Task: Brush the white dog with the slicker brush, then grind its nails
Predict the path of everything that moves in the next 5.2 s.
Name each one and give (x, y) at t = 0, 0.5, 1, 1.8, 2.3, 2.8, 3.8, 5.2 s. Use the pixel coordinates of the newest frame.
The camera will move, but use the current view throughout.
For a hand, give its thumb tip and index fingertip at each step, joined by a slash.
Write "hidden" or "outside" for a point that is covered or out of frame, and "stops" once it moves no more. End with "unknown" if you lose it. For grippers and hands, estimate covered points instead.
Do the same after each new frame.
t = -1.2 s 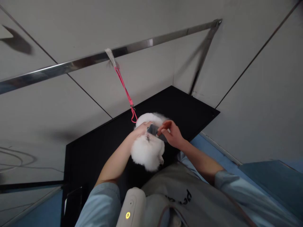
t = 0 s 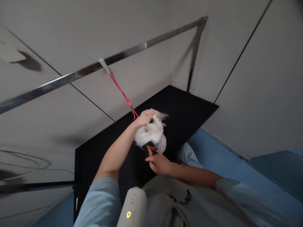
slicker brush with orange handle: (150, 149) (153, 134) (154, 148) (151, 156) (150, 136) (150, 145) (151, 135) (145, 129)
small fluffy white dog: (148, 134) (150, 135) (149, 135) (144, 132) (141, 127) (144, 127) (143, 123) (140, 122)
right hand: (150, 161)/(145, 160) (155, 157)/(150, 154) (156, 157)/(149, 150) (152, 154)/(154, 157) (151, 148)/(152, 149) (150, 146)/(152, 148) (151, 140)/(154, 142) (152, 140)/(153, 142)

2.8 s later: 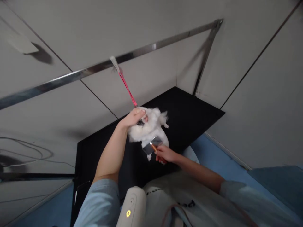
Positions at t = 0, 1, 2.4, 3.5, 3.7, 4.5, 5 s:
slicker brush with orange handle: (153, 146) (154, 136) (149, 130) (158, 142) (153, 131) (157, 145) (163, 151)
small fluffy white dog: (149, 129) (148, 124) (146, 122) (145, 126) (146, 123) (148, 122) (148, 122)
left hand: (146, 109)/(145, 121) (127, 112)/(135, 118) (124, 116)/(132, 123) (118, 118)/(126, 127) (118, 115)/(126, 124) (115, 114)/(128, 121) (117, 117)/(129, 123)
right hand: (153, 147)/(155, 149) (154, 141)/(157, 143) (155, 141)/(156, 143) (159, 147)/(161, 152) (156, 141)/(158, 144) (159, 155)/(160, 157) (161, 159)/(161, 161)

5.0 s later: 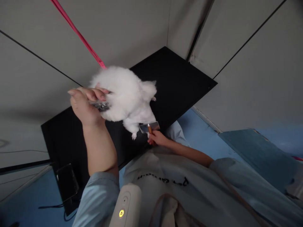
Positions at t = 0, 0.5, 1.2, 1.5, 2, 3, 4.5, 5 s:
slicker brush with orange handle: (150, 129) (151, 137) (139, 125) (136, 128) (134, 129) (141, 120) (149, 116) (154, 132)
small fluffy white dog: (125, 98) (129, 107) (133, 102) (129, 102) (127, 101) (126, 100) (136, 101) (139, 99)
left hand: (53, 90)/(92, 101) (75, 99)/(101, 110) (91, 79)/(114, 98) (88, 78)/(112, 97) (85, 83)/(110, 102) (86, 87)/(110, 104) (101, 85)/(126, 86) (104, 98)/(123, 92)
right hand: (148, 137)/(149, 139) (150, 139)/(151, 141) (139, 132)/(139, 134) (134, 134)/(135, 136) (133, 140)/(135, 143) (139, 132)/(141, 134) (150, 125)/(152, 127) (155, 137)/(156, 139)

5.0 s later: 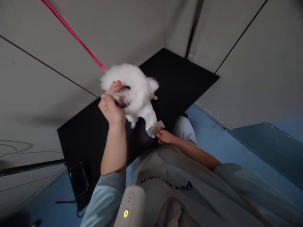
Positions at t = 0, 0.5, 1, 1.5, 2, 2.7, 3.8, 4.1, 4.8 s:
slicker brush with orange handle: (156, 129) (154, 111) (158, 118) (175, 116) (150, 115) (138, 124) (142, 131) (145, 118) (145, 114)
small fluffy white dog: (134, 93) (134, 91) (136, 95) (136, 99) (125, 96) (118, 100) (117, 108) (116, 112) (115, 114)
left hand: (101, 92)/(120, 88) (104, 96)/(123, 92) (105, 98)/(121, 95) (163, 127)/(164, 116) (145, 105)/(148, 105) (122, 128)/(122, 120) (138, 163)/(140, 166) (128, 171)/(132, 177) (76, 196)/(87, 202)
right hand: (157, 134)/(158, 136) (151, 113)/(151, 115) (148, 119)/(149, 119) (162, 123)/(165, 129) (153, 125)/(155, 126) (146, 127)/(145, 123) (144, 135)/(143, 132) (147, 121)/(147, 119) (146, 116)/(145, 113)

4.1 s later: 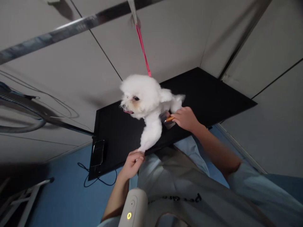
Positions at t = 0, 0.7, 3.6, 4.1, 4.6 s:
slicker brush with orange handle: (168, 119) (168, 117) hidden (175, 117) hidden
small fluffy white dog: (149, 106) (150, 106) (196, 94) (202, 89) (207, 93)
left hand: (144, 156)/(144, 164) (112, 151)/(114, 160) (222, 108)/(222, 99) (168, 100)/(170, 97) (159, 95)/(160, 94)

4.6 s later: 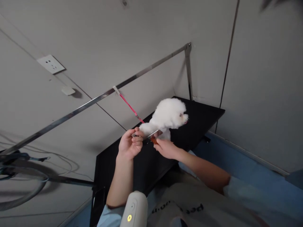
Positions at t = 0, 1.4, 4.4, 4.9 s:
slicker brush with orange handle: hidden (160, 146) (152, 146) (163, 137)
small fluffy white dog: (163, 120) (161, 123) (121, 127) (116, 121)
left hand: (136, 130)/(135, 129) (132, 139)/(134, 143) (119, 124)/(120, 127) unknown

